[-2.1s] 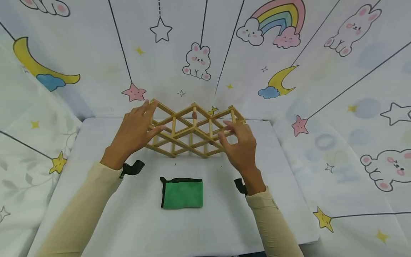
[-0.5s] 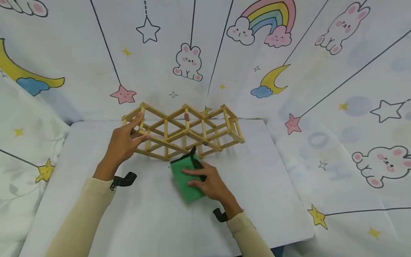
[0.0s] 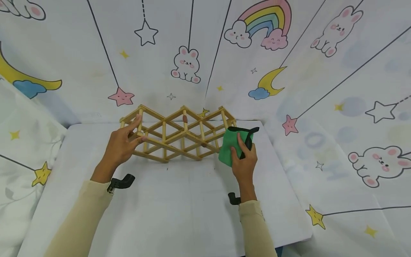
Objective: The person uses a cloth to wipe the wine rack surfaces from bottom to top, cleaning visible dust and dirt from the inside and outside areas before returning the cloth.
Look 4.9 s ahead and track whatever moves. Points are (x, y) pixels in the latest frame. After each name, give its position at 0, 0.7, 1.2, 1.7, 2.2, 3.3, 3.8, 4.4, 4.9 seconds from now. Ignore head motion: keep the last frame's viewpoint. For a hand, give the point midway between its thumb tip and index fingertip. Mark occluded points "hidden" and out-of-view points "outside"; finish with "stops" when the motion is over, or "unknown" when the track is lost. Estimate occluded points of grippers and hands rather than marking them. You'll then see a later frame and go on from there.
green cloth with black trim: (235, 146) (242, 156) (215, 159) (208, 155) (211, 157) (180, 161) (183, 156) (169, 160) (172, 164)
right hand: (237, 140) (244, 148) (217, 149) (205, 148) (208, 149) (179, 153) (182, 150) (163, 153) (166, 157)

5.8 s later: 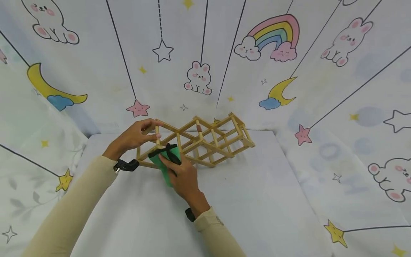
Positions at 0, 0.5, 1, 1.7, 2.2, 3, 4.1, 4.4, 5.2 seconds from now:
green cloth with black trim: (167, 163) (158, 168) (150, 171) (161, 183) (175, 181) (172, 185) (208, 177) (207, 172) (225, 171)
right hand: (166, 162) (153, 164) (148, 165) (156, 177) (173, 174) (169, 176) (207, 169) (208, 164) (225, 165)

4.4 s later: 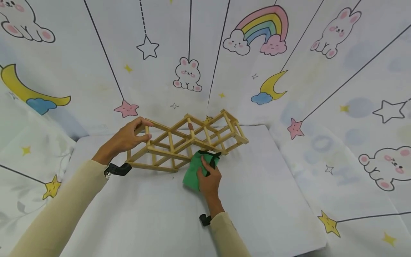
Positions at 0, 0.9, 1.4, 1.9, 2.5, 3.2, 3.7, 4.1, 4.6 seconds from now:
green cloth with black trim: (200, 171) (218, 169) (214, 177) (220, 174) (227, 171) (208, 180) (200, 180) (181, 183) (174, 183)
right hand: (201, 163) (218, 163) (217, 168) unknown

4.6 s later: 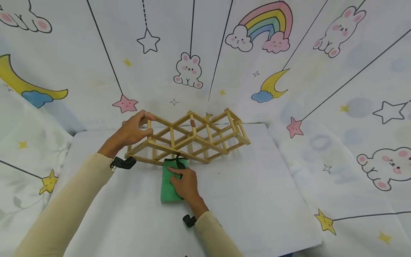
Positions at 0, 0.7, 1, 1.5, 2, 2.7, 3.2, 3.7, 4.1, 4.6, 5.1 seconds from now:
green cloth with black trim: (173, 180) (160, 176) (171, 179) (183, 181) (233, 146) (237, 143) (240, 150) (245, 164) (245, 160) (252, 148) (249, 144)
wooden lattice wine rack: (189, 138) (190, 139) (189, 138) (189, 139) (189, 140) (185, 143) (176, 148) stops
left hand: (153, 125) (154, 126) (154, 126) (154, 126) (151, 127) (145, 141) (135, 146) (186, 148) stops
right hand: (171, 170) (160, 173) (167, 175) (180, 176) (229, 141) (235, 137) (239, 143) (241, 156) (243, 152) (248, 143) (246, 138)

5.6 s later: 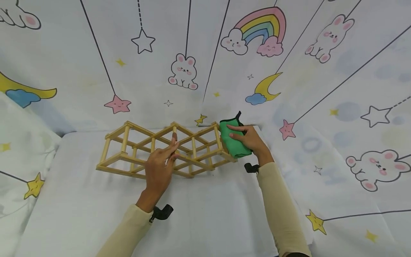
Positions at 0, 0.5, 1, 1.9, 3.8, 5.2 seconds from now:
green cloth with black trim: (235, 138) (226, 129) (235, 130) (230, 123) hidden (199, 134)
right hand: (232, 130) (224, 120) (231, 124) (222, 113) unknown

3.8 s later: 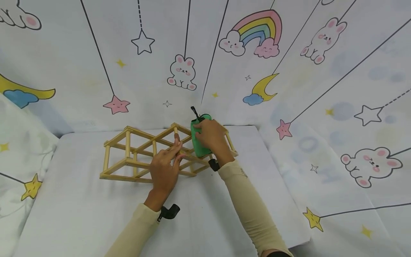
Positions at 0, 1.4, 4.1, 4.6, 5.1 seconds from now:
green cloth with black trim: hidden (197, 134) hidden (204, 119) (186, 126)
left hand: (185, 150) (182, 150) (183, 153) (136, 157) (135, 160)

